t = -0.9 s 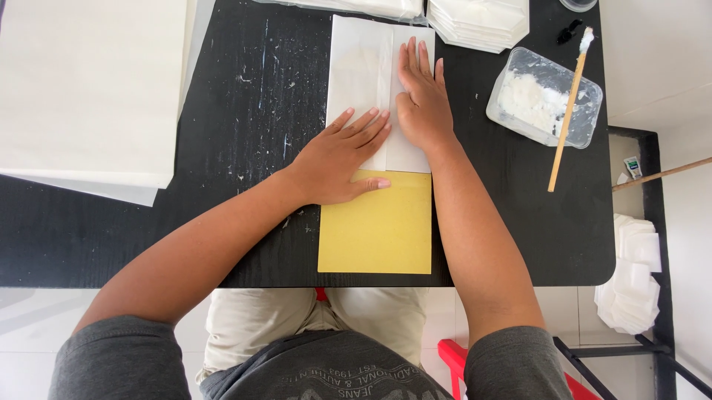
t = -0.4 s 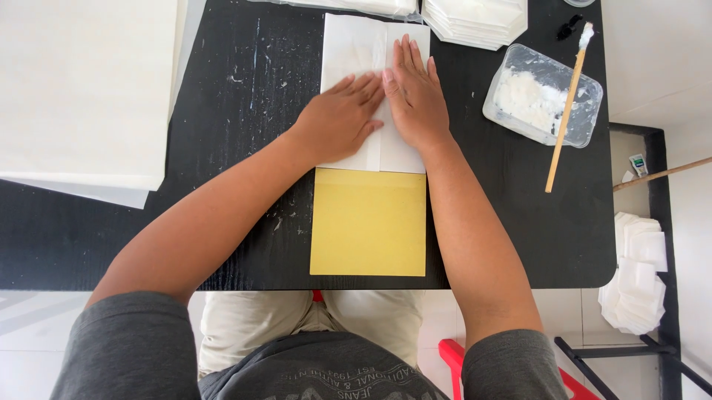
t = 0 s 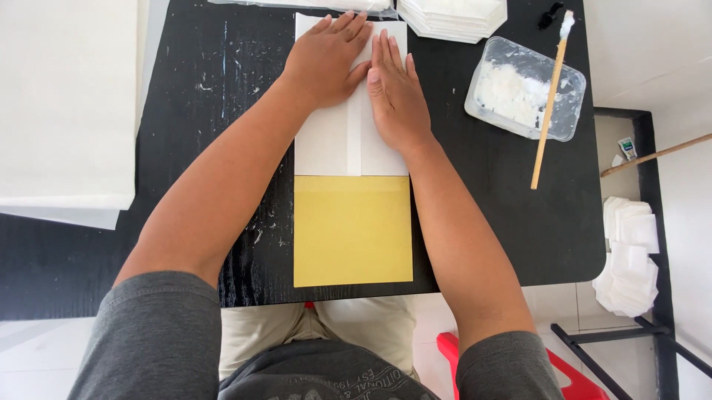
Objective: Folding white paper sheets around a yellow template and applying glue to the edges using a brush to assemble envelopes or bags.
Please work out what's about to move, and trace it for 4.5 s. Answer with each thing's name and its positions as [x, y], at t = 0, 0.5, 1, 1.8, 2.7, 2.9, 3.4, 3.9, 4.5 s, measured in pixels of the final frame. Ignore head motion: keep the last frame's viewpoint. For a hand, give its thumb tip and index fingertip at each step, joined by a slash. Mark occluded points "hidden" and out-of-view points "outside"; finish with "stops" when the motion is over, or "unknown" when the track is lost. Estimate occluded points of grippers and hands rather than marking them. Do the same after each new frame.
white paper folded around yellow template: [353, 149] [350, 152] [326, 162] stops
left hand: [370, 63]/[370, 25] [346, 229]/[356, 172] [332, 204]/[331, 153] [340, 209]/[343, 158] [346, 159]/[341, 99] [334, 241]/[338, 178] [343, 83]/[338, 38] [330, 238]/[340, 173] [293, 96]/[289, 56]
right hand: [370, 71]/[375, 36] [365, 79]/[370, 36] [353, 94]/[359, 55] [361, 91]/[361, 56] [360, 92]/[361, 57] [362, 91]/[361, 57] [362, 90]/[363, 56] [361, 90]/[361, 55] [342, 96]/[338, 66]

